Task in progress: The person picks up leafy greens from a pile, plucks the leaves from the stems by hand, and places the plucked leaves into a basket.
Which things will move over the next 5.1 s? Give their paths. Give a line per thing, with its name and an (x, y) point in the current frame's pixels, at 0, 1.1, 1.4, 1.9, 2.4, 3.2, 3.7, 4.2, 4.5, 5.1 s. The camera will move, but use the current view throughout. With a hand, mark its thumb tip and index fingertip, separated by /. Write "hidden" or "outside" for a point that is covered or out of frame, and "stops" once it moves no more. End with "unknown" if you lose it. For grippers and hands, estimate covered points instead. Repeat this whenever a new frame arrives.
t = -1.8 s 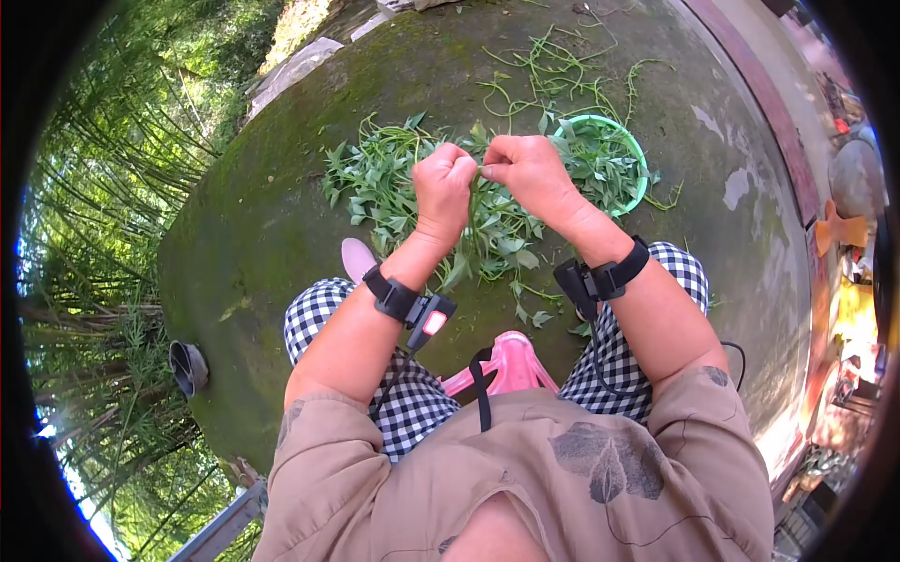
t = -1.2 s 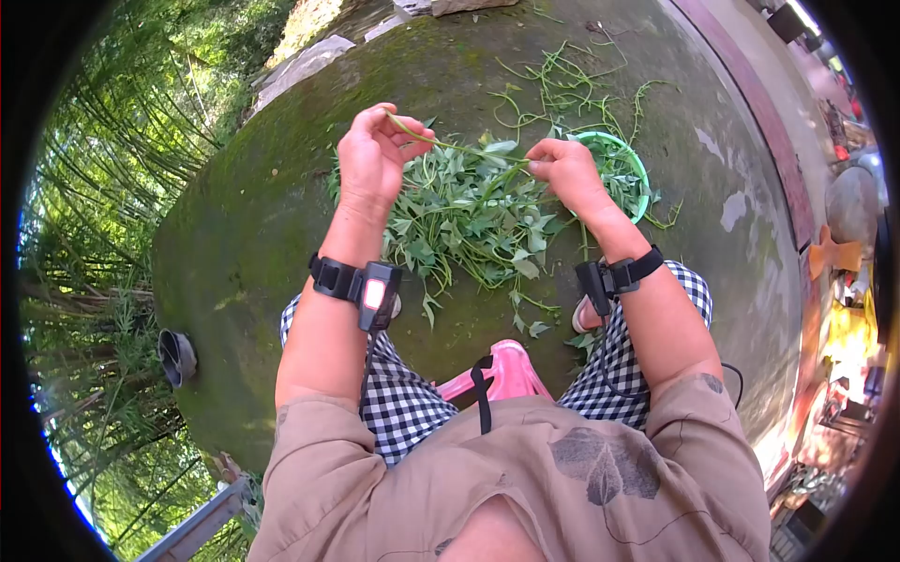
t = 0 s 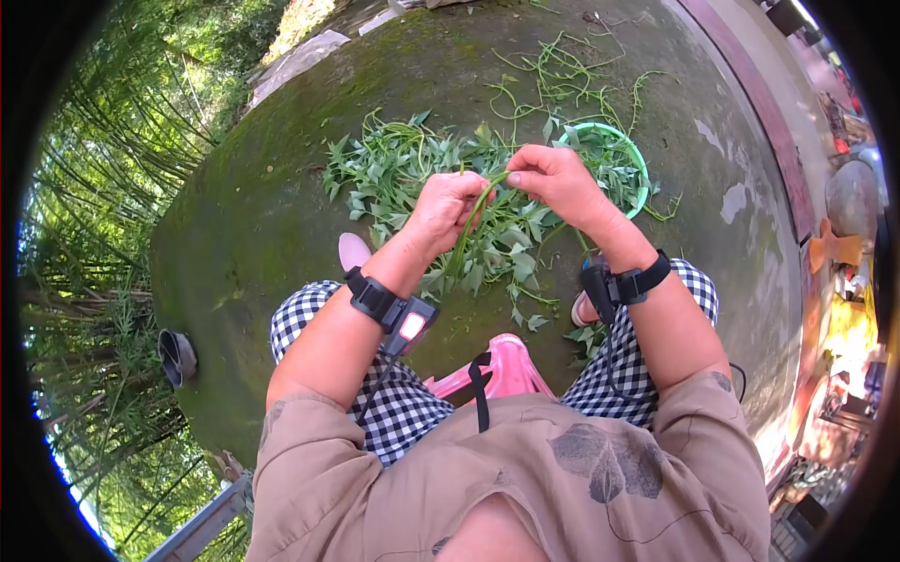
long green vine stem: (498, 178) (543, 146) (504, 157) (501, 165) (493, 168) (499, 156) (518, 132) (573, 87) (583, 77) (540, 76)
bunch of leaves with stalks: (458, 242) (365, 182) (440, 195) (470, 198) (440, 198) (469, 201) (422, 135) (307, 136) (328, 123) (391, 120)
left hand: (483, 184)/(490, 193) (355, 107)/(354, 98) (495, 167)/(492, 160) (481, 164)/(480, 164) (475, 156)/(480, 167) (474, 146)/(482, 153) (394, 104)/(407, 98) (267, 115)/(279, 106) (303, 97)/(321, 96) (405, 85)/(421, 91)
right hand: (513, 180)/(513, 175) (561, 147)/(560, 149) (508, 153)/(504, 150) (503, 167)/(512, 171) (499, 174)/(511, 174) (503, 167)/(517, 168) (523, 146)/(531, 153) (580, 123)/(567, 134) (582, 108)/(559, 118) (537, 116)/(514, 127)

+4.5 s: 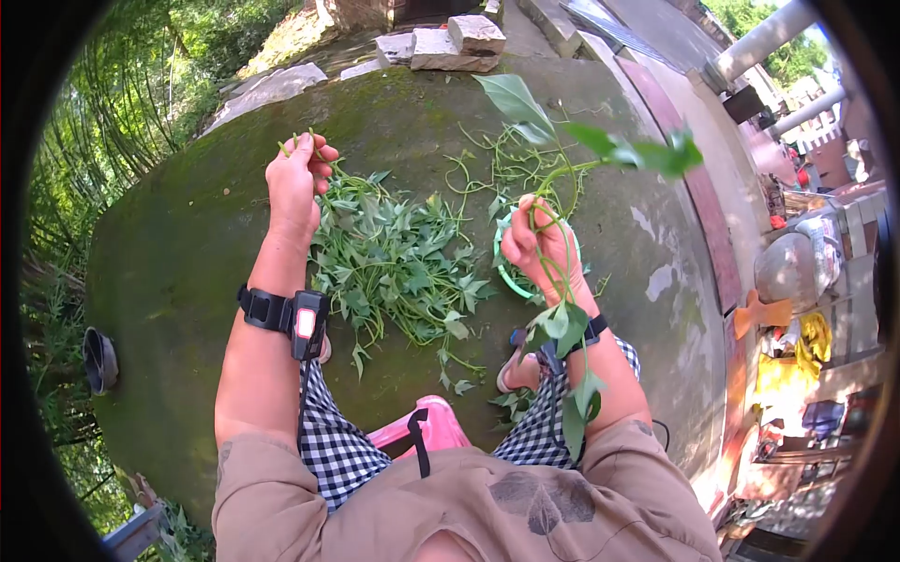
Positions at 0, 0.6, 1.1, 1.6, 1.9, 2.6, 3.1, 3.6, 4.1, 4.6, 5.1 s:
long green vine stem: (551, 177) (517, 171) (511, 169) (501, 170) (468, 214) (461, 222) (458, 230) (502, 223) (503, 225) (481, 232) (459, 231)
bunch of leaves with stalks: (321, 169) (380, 182) (399, 194) (397, 198) (364, 196) (425, 236) (426, 240) (415, 214) (383, 222) (447, 249) (429, 250)
left hand: (305, 135)/(321, 141) (401, 153)/(411, 162) (419, 170)/(423, 186) (432, 186)/(429, 188) (393, 159)/(392, 161) (449, 233)/(441, 232) (452, 225)/(446, 238) (412, 180)/(421, 179) (415, 185)/(414, 177) (474, 248)/(465, 246) (448, 227)/(449, 234)
right hand: (545, 202)/(525, 209) (507, 205)/(485, 211) (492, 207)/(472, 215) (486, 209)/(468, 220) (479, 221)/(472, 233) (461, 227)/(469, 230) (460, 231)/(468, 238) (497, 224)/(503, 232) (507, 233)/(511, 241) (476, 227)/(482, 233) (460, 234)/(469, 237)

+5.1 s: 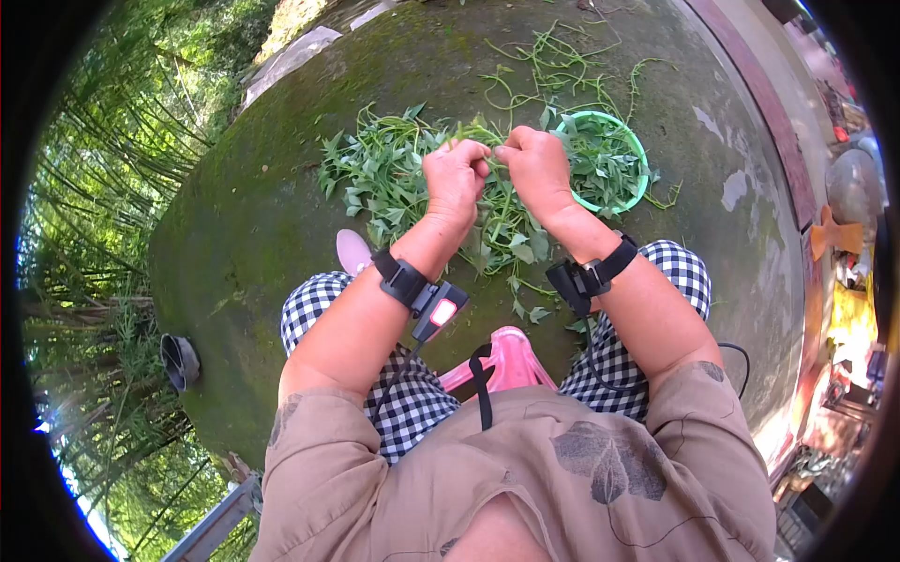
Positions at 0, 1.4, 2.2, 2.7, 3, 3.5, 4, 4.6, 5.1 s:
long green vine stem: (495, 149) (502, 137) (530, 135) (532, 130) (536, 147) (529, 162) (520, 155) (522, 146) (517, 147)
bunch of leaves with stalks: (464, 176) (431, 192) (458, 201) (457, 196) (465, 200) stops
left hand: (480, 147)/(483, 155) (445, 164)/(444, 158) (474, 154)/(481, 153) (482, 162)/(483, 162) (489, 170)/(489, 167) (496, 171)/(493, 169) (484, 161)/(486, 164) (473, 145)/(480, 155) (478, 148)/(473, 148)
right hand: (497, 152)/(510, 153) (534, 155)/(540, 144) (520, 173)/(524, 174) (539, 138)/(540, 122) (540, 155)/(540, 145) (541, 168)/(540, 162) (529, 159)/(536, 148) (531, 151)/(533, 149) (526, 157)/(529, 154)

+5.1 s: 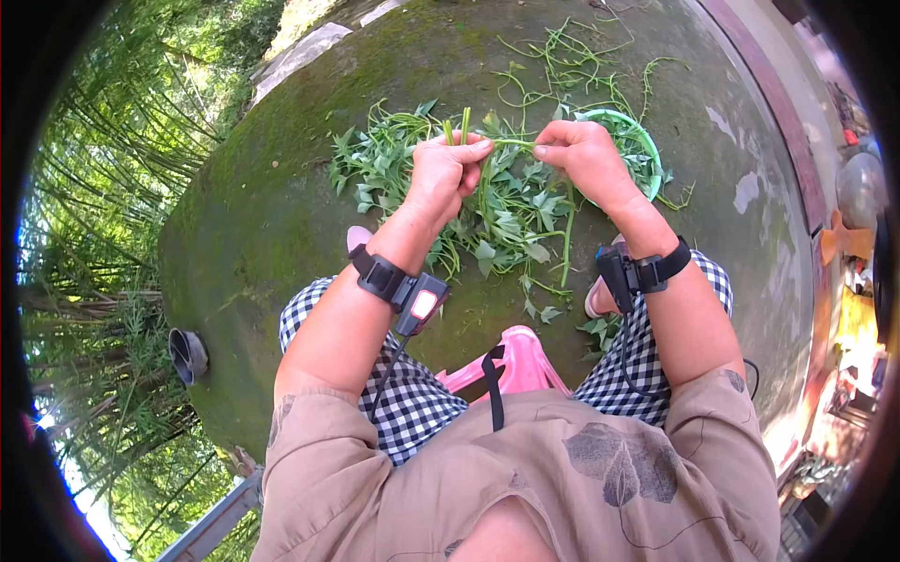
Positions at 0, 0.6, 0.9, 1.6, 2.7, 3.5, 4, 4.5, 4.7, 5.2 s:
long green vine stem: (529, 143) (524, 152) (526, 154) (603, 128) (597, 141) (593, 152) (597, 141) (594, 143) (579, 161) (709, 175)
bunch of leaves with stalks: (475, 194) (475, 201) (472, 198) (377, 148) (518, 207) (505, 212) (493, 216) (506, 213) (490, 207) (484, 185)
left hand: (489, 143)/(484, 144) (479, 141)/(479, 146) (476, 137)/(477, 143) (386, 103)/(389, 105) (538, 155)/(554, 170) (521, 166)/(530, 175) (508, 172)/(518, 180) (529, 174)/(526, 190) (499, 165)/(491, 174) (484, 150)/(482, 158)
right hand: (538, 154)/(542, 150) (534, 162)/(537, 159) (534, 164)/(537, 161) (610, 137)/(611, 142) (612, 148)/(611, 138) (607, 156)/(611, 151) (615, 146)/(617, 137) (606, 152)/(609, 145) (592, 165)/(597, 157) (712, 175)/(712, 173)

